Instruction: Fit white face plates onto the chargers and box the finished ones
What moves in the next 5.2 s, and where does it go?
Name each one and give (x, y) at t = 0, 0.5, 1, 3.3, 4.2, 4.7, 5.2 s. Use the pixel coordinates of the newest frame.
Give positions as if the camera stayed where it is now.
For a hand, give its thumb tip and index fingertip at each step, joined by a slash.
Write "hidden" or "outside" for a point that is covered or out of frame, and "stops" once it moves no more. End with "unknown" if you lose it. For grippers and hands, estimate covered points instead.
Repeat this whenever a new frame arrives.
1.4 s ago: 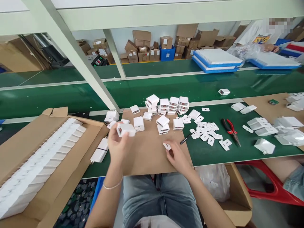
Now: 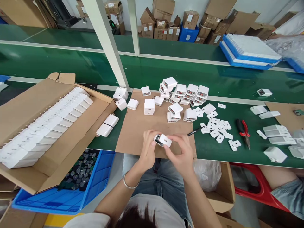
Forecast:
white face plate: hidden hidden hidden hidden (216, 122) (168, 131) (163, 141)
right hand: (167, 144)/(167, 137) (163, 146)/(162, 139) (167, 136)/(165, 140) outside (212, 121)/(213, 122) (168, 134)/(167, 127) (167, 144)/(165, 135)

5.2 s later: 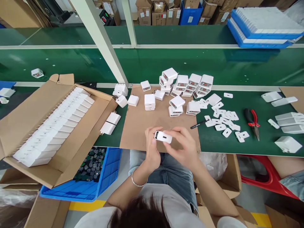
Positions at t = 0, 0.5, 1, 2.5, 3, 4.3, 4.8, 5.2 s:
white charger: (161, 137) (160, 139) (160, 139) (167, 134) stops
left hand: (152, 139)/(161, 131) (156, 138)/(162, 134) (156, 136)/(161, 134) (167, 141)/(165, 130) (168, 142)/(165, 128) (167, 143)/(164, 130) (167, 143)/(164, 130) (166, 140)/(165, 131)
right hand: (168, 140)/(165, 131) (165, 144)/(160, 133) (163, 146)/(161, 133) (167, 141)/(168, 127) (168, 139)/(169, 126) (167, 142)/(171, 130) (169, 140)/(170, 128) (169, 139)/(171, 129)

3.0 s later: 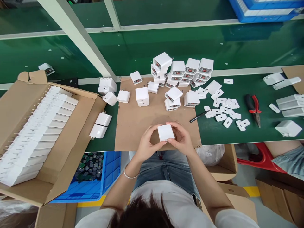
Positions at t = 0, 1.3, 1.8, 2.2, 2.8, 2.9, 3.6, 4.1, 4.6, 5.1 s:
white charger: (166, 132) (164, 134) (164, 134) (165, 134) (142, 88) stops
white charger: (173, 94) (173, 94) (173, 94) (173, 94) (173, 94) (173, 94) (174, 94) (170, 101) (171, 129) (165, 131)
white face plate: (167, 139) (165, 140) (165, 141) (166, 141) (143, 95) stops
white face plate: hidden hidden hidden hidden hidden hidden hidden (200, 104) (207, 113) (182, 119)
left hand: (166, 141)/(162, 126) (165, 142)/(161, 128) (166, 142)/(161, 128) (164, 140)/(162, 129) (145, 96)/(140, 80) (145, 96)/(140, 80) (179, 100)/(169, 85) (179, 107)/(169, 94) (180, 129)/(174, 117) (174, 131)/(165, 121)
right hand: (166, 139)/(166, 124) (166, 142)/(169, 127) (168, 139)/(167, 126) (168, 138)/(168, 127) (173, 130)/(171, 123) (172, 130)/(170, 123) (211, 110)/(212, 105) (203, 106)/(205, 103) (215, 105)/(214, 106) (183, 121)/(183, 118)

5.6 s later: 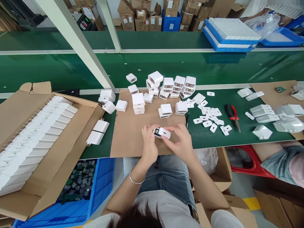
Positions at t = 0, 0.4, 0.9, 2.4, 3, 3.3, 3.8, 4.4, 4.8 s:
white charger: (159, 132) (158, 134) (169, 132) (168, 131) (165, 136) (160, 137) stops
white face plate: (165, 133) (159, 134) (170, 132) (165, 135) (165, 141) stops
white charger: (131, 78) (131, 78) (131, 78) (131, 85) (134, 87) stops
left hand: (151, 133)/(160, 128) (153, 132)/(160, 130) (163, 132)/(168, 126) (138, 84)/(134, 77) (162, 141)/(161, 129) (159, 140)/(159, 132) (155, 136)/(163, 135) (160, 136)/(162, 135) (159, 136)/(162, 136)
right hand: (164, 135)/(165, 130) (160, 138)/(160, 131) (170, 131)/(165, 129) (168, 133)/(171, 128) (165, 139)/(165, 131) (170, 136)/(162, 130) (166, 135)/(162, 133) stops

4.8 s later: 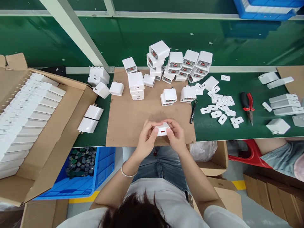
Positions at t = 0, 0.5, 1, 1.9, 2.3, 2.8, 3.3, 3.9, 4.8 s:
white charger: (162, 129) (162, 129) (161, 129) (162, 129) (162, 129) (162, 129) (161, 131) (162, 131) (143, 108)
white face plate: (162, 132) (162, 131) (161, 131) (162, 131) (162, 131) (163, 136) (161, 138) (163, 137) (145, 116)
left hand: (158, 128)/(162, 127) (160, 127)/(163, 127) (159, 128)/(163, 126) (155, 128)/(162, 126) (159, 126)/(162, 126) (162, 137)/(157, 123) (159, 139)/(154, 126) (161, 139)/(156, 125) (147, 118)/(138, 101)
right hand: (165, 128)/(162, 124) (164, 129)/(162, 124) (164, 129)/(162, 124) (166, 127)/(162, 124) (173, 125)/(162, 123) (164, 134)/(164, 123) (159, 140)/(162, 124) (162, 137)/(163, 124) (167, 130)/(168, 117)

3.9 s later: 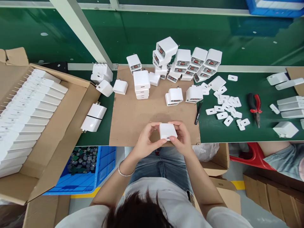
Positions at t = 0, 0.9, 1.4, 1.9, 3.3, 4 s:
white charger: (168, 131) (150, 107) (139, 71) (138, 74) (30, 122) hidden
white face plate: (169, 138) (152, 116) (141, 79) hidden hidden hidden
stack of white chargers: (143, 94) (143, 94) (143, 94) (142, 94) (30, 133) (47, 152)
left hand: (166, 140)/(162, 126) (153, 118)/(145, 100) (134, 83)/(128, 61) unknown
right hand: (168, 137)/(169, 125) (173, 131)/(173, 118) (163, 111)/(166, 103) (126, 77)/(139, 70) (32, 139)/(8, 127) (77, 109)/(63, 108)

